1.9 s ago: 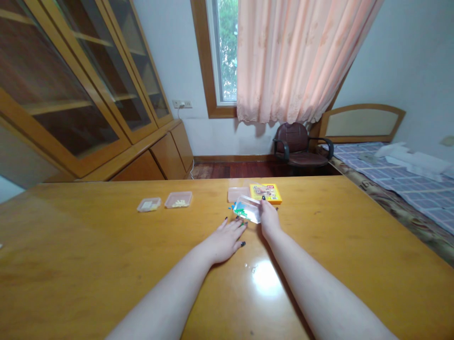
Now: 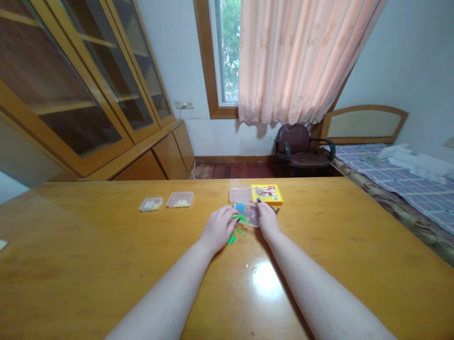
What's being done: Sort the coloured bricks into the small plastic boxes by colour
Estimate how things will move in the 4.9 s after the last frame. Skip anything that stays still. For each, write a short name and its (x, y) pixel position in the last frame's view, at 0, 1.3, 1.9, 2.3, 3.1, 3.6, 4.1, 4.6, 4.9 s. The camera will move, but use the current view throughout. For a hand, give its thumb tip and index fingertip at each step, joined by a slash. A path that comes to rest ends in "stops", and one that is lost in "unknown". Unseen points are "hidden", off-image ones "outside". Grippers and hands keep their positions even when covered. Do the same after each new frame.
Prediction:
left hand: (236, 219)/(239, 215) (235, 228)/(237, 222) (235, 230)/(236, 226) (235, 229)/(233, 229) (230, 223)/(227, 224) (229, 222)/(227, 224) (229, 220)/(227, 222) (234, 224)/(235, 224) (233, 224)/(237, 217)

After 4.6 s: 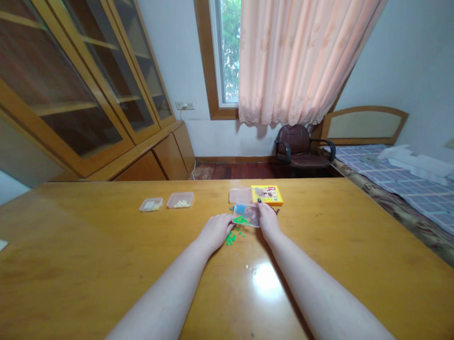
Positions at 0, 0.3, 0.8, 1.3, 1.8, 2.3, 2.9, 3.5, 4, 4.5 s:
clear plastic box with hinged lid: (246, 215) (246, 214) (246, 215) (246, 215) (245, 216) (247, 214) (247, 214) (256, 208) (254, 209) (248, 212)
left hand: (234, 225)/(235, 225) (234, 225)/(237, 218) (235, 223)/(239, 213) (229, 219)/(233, 214) (228, 213)/(230, 210) (242, 232)/(248, 223) (232, 219)/(235, 215) (262, 264)/(269, 239) (245, 236)/(249, 238) (235, 222)/(240, 219)
right hand: (258, 202)/(253, 206) (258, 202)/(253, 206) (257, 203)/(253, 206) (257, 203)/(253, 207) (256, 203)/(252, 207) (256, 203)/(252, 207) (260, 202)/(254, 204) (269, 198)/(260, 201) (267, 198)/(260, 201) (259, 201)/(255, 205)

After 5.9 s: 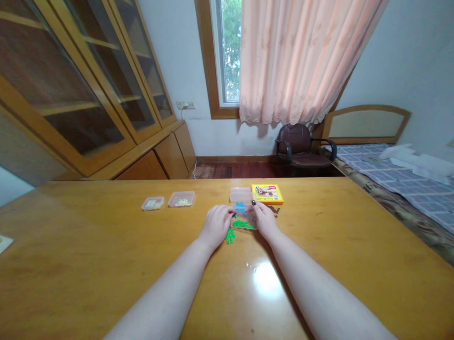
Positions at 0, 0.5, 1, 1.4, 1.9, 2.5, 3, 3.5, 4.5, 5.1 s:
left hand: (231, 214)/(234, 213) (234, 232)/(226, 227) (232, 224)/(229, 226) (240, 228)/(237, 222) (239, 228)/(239, 229) (240, 229)/(240, 225) (242, 232)/(240, 225) (234, 228)/(229, 224) (224, 208)/(225, 212) (235, 218)/(235, 206)
right hand: (254, 205)/(249, 210) (261, 200)/(256, 205) (260, 201)/(255, 205) (263, 199)/(257, 203) (263, 200)/(258, 203) (260, 200)/(256, 205) (260, 200)/(256, 205) (259, 200)/(255, 206) stops

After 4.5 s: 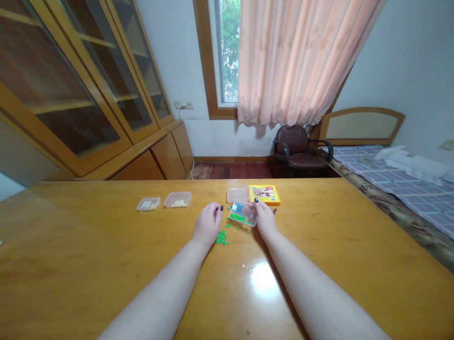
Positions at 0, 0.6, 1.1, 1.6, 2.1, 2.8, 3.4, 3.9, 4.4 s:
left hand: (221, 209)/(221, 212) (232, 219)/(232, 206) (233, 221)/(234, 209) (233, 223)/(236, 214) (234, 223)/(236, 217) (233, 222)/(233, 222) (225, 217)/(228, 213) (226, 221)/(226, 220) (222, 217)/(221, 219)

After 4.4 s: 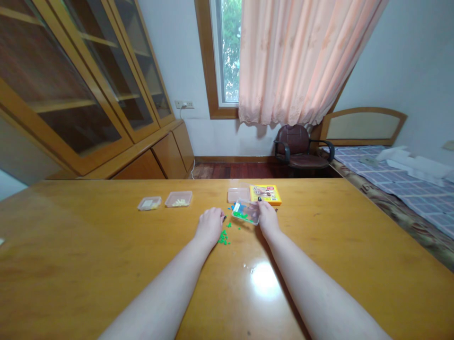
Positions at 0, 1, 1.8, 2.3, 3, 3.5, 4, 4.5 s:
left hand: (223, 217)/(222, 218) (228, 224)/(228, 224) (223, 221)/(224, 222) (230, 215)/(230, 206) (239, 230)/(243, 228) (238, 229)/(242, 228) (238, 233)/(240, 233) (259, 268)/(249, 236)

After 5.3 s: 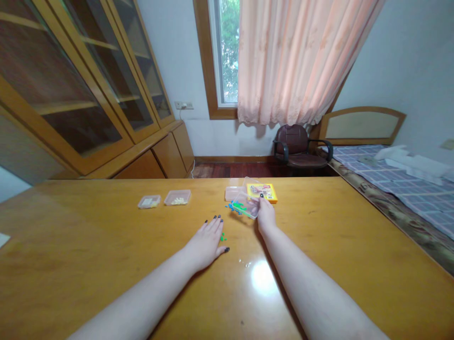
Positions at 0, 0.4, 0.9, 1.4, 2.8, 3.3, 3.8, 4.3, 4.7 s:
clear plastic box with hinged lid: (245, 207) (244, 207) (244, 206) (244, 207) (237, 217) (238, 215) stops
left hand: (227, 246)/(225, 224) (234, 239)/(236, 223) (230, 230)/(227, 227) (224, 230)/(226, 231) (235, 196)/(238, 200) (229, 207)/(233, 199) (231, 254)/(230, 229) (225, 231)/(230, 221) (224, 233)/(232, 231)
right hand: (260, 196)/(254, 200) (259, 196)/(253, 199) (259, 196)/(252, 199) (259, 196)/(253, 201) (245, 203)/(242, 209) (247, 202)/(243, 205) (251, 199)/(246, 203) stops

